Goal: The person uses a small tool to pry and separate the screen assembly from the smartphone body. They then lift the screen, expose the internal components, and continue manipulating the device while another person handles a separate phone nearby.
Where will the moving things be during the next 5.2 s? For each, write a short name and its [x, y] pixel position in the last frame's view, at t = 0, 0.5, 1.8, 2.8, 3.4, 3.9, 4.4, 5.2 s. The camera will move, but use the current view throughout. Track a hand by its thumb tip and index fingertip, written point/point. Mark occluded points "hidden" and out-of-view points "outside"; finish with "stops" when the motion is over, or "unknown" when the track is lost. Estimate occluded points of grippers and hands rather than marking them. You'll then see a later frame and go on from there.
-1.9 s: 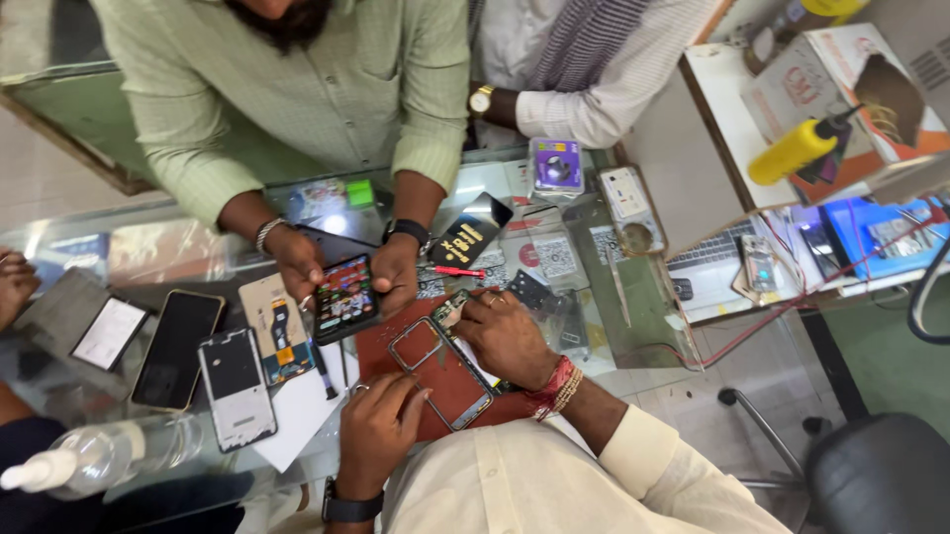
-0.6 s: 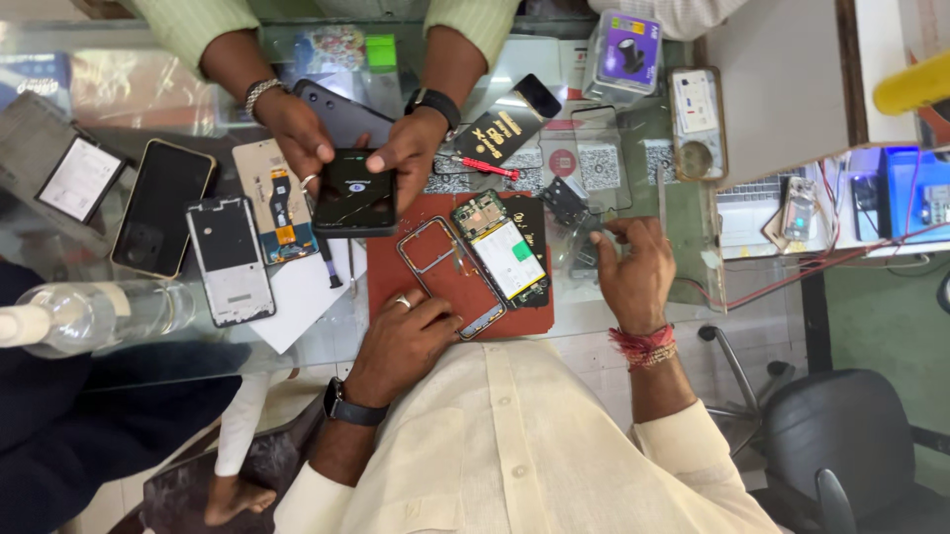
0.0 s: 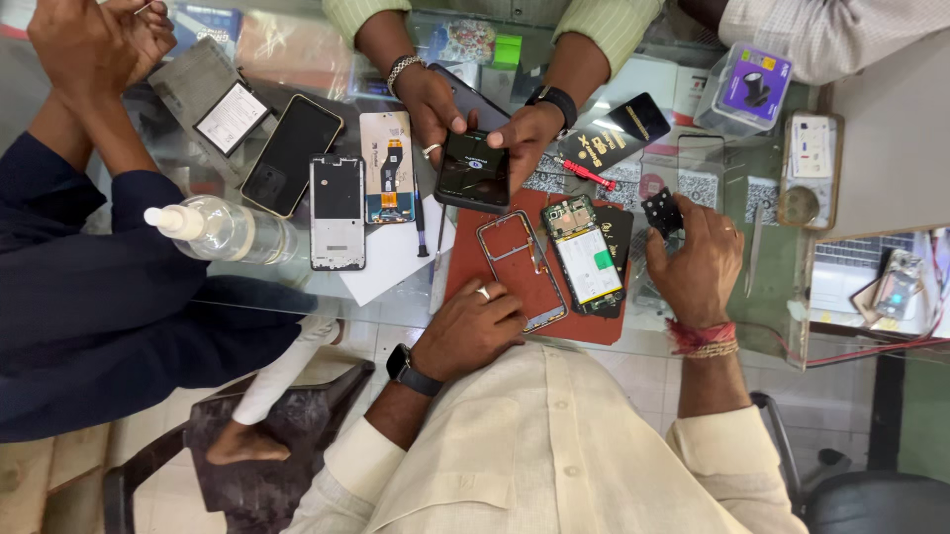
hollow phone frame: [521, 270] [525, 260] [653, 251] [683, 240] stops
small black motherboard cover: [662, 212] [532, 258] [661, 240] [686, 238] stops
left hand: [514, 339]/[516, 329] [515, 342]/[521, 333] [535, 305]/[528, 225] [545, 289]/[542, 243] [549, 286]/[545, 239] [554, 286]/[547, 247] [559, 286]/[553, 236] [558, 280]/[558, 242]
right hand: [651, 232]/[673, 198] [537, 279]/[538, 246] [681, 257]/[684, 253] [572, 239]/[566, 224] [569, 236]/[559, 215] [567, 242]/[559, 215] [609, 241]/[608, 230] [602, 228]/[592, 222]

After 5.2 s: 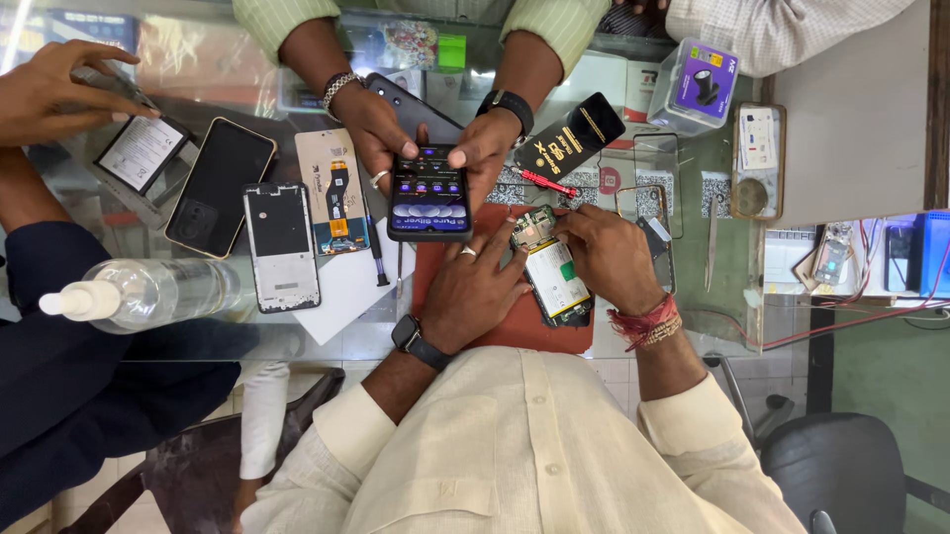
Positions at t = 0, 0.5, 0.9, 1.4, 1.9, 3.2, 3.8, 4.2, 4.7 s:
opened smartphone body with white battery: [551, 266] [550, 267] [549, 267] [552, 265] [513, 269] [512, 263] [513, 260] [529, 255] [519, 260]
left hand: [526, 289]/[522, 250] [525, 291]/[520, 252] [519, 304]/[510, 273] [528, 297]/[515, 257] [462, 244]/[547, 244] [479, 239]/[539, 234] [486, 241]/[541, 231] [511, 256]/[547, 225] [492, 259]/[548, 228]
right hand: [565, 234]/[555, 229] [565, 230]/[561, 228] [552, 293]/[582, 253] [546, 303]/[575, 270] [519, 311]/[555, 267] [529, 282]/[539, 266] [526, 286]/[537, 269] [546, 278]/[547, 268] [546, 284]/[552, 265]

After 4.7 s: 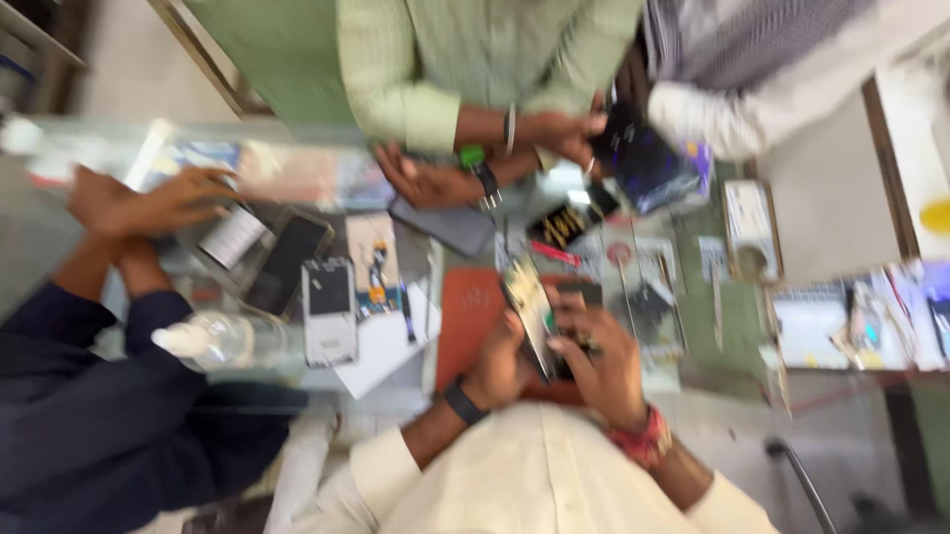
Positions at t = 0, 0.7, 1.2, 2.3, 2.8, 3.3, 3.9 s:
opened smartphone body with white battery: [530, 317] [511, 320] [505, 328] [510, 339] [509, 336] [501, 331] [496, 330]
left hand: [504, 315]/[557, 290] [478, 335]/[539, 291] [466, 335]/[536, 301] [493, 360]/[523, 299] [469, 336]/[521, 298] [459, 313]/[521, 297] [458, 307]/[519, 298]
right hand: [557, 340]/[561, 322] [542, 340]/[547, 332] [541, 346]/[549, 341] [534, 354]/[543, 328] [546, 327]/[547, 326] [538, 326]/[538, 332] [538, 381]/[535, 371]

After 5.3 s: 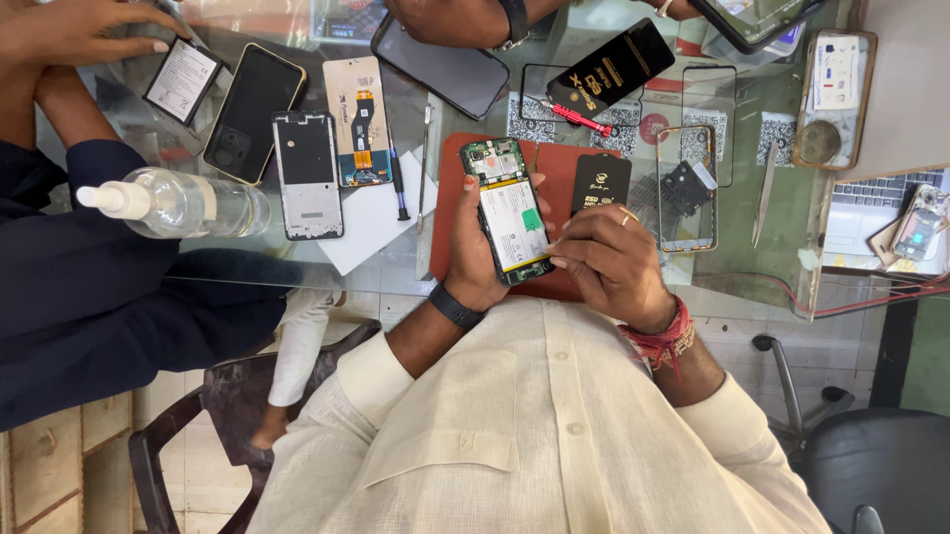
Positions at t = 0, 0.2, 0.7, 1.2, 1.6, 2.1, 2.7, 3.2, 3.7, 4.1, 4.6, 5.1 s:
opened smartphone body with white battery: [508, 211] [513, 213] [517, 216] [514, 214] [514, 214] [515, 218] [472, 212] [472, 215] [482, 219] [476, 220] stops
hollow phone frame: [687, 188] [687, 188] [687, 188] [687, 188] [687, 188] [687, 188] [724, 224] [722, 223] [753, 214] [719, 233] stops
left hand: [464, 178]/[537, 176] [470, 177]/[543, 180] [475, 177]/[544, 180] [469, 180]/[542, 179] [469, 186]/[546, 179] [469, 192]/[544, 182] [428, 192]/[506, 180] [432, 194]/[506, 183] [441, 196]/[514, 187] [436, 196]/[507, 186] [443, 192]/[514, 184] [436, 189]/[507, 179]
right hand: [553, 259]/[553, 250] [548, 272]/[550, 258] [544, 268]/[549, 255] [537, 271]/[545, 256] [546, 251]/[562, 235] [553, 225]/[556, 226] [653, 259]/[727, 235] [657, 262]/[732, 236] [655, 244]/[702, 219] [607, 192]/[669, 150] [664, 161]/[733, 146] [658, 142]/[729, 135]

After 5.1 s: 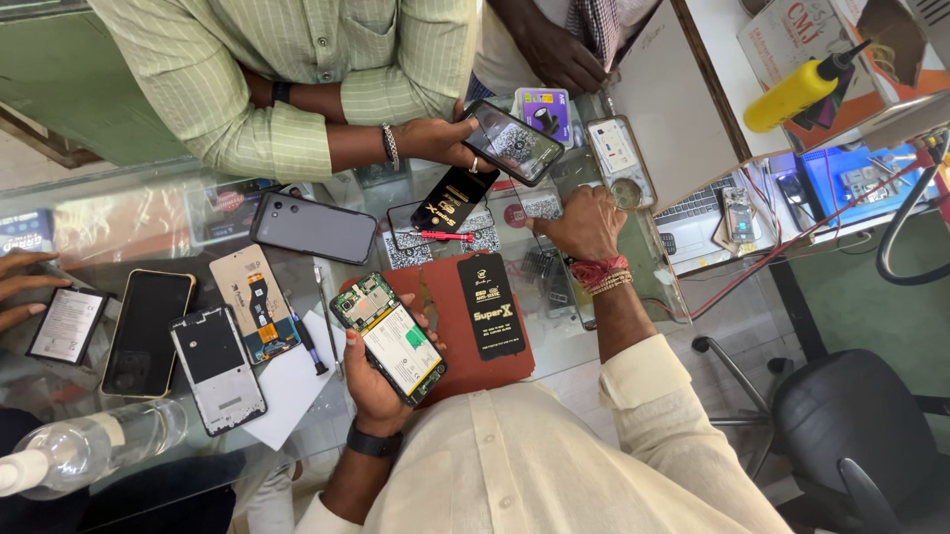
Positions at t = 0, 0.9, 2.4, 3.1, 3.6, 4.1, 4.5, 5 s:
opened smartphone body with white battery: [389, 338] [387, 336] [413, 325] [415, 335] [413, 334] [413, 331] [424, 338] [453, 355]
clear black-edged screen protector: hidden [521, 223] [497, 225] stops
left hand: [345, 331]/[407, 297] [346, 327]/[407, 296] [374, 326]/[421, 281] [390, 336]/[422, 295] [387, 351]/[418, 292] [419, 347]/[411, 293] [424, 356]/[407, 301] [460, 374]/[442, 317]
right hand: [518, 226]/[569, 203] [520, 208]/[525, 206] [434, 339]/[444, 317] [442, 323]/[450, 321] [430, 323]/[429, 304] [430, 313]/[440, 309] [437, 316]/[441, 309] [465, 329]/[467, 325]

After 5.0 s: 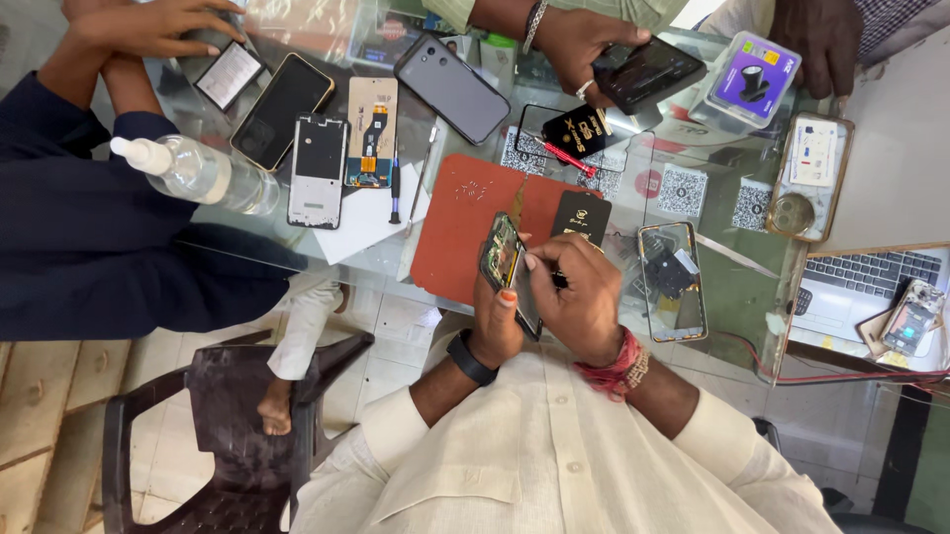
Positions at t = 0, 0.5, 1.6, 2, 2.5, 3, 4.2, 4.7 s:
opened smartphone body with white battery: [509, 274] [479, 241] [480, 224] [472, 223] [471, 230] [485, 235] [484, 248] [490, 247]
left hand: [506, 293]/[518, 238] [442, 244]/[500, 203] [444, 223]/[506, 187] [429, 210]/[492, 187] [427, 189]/[513, 211] [438, 187]/[520, 215] [443, 206]/[526, 230] [449, 201]/[541, 229]
right hand: [533, 257]/[537, 254] [543, 235]/[545, 220] [527, 243]/[536, 241] [508, 253]/[521, 245] [512, 265]/[509, 266] [523, 276]/[519, 275] [521, 269]/[516, 249] [522, 273]/[515, 269]

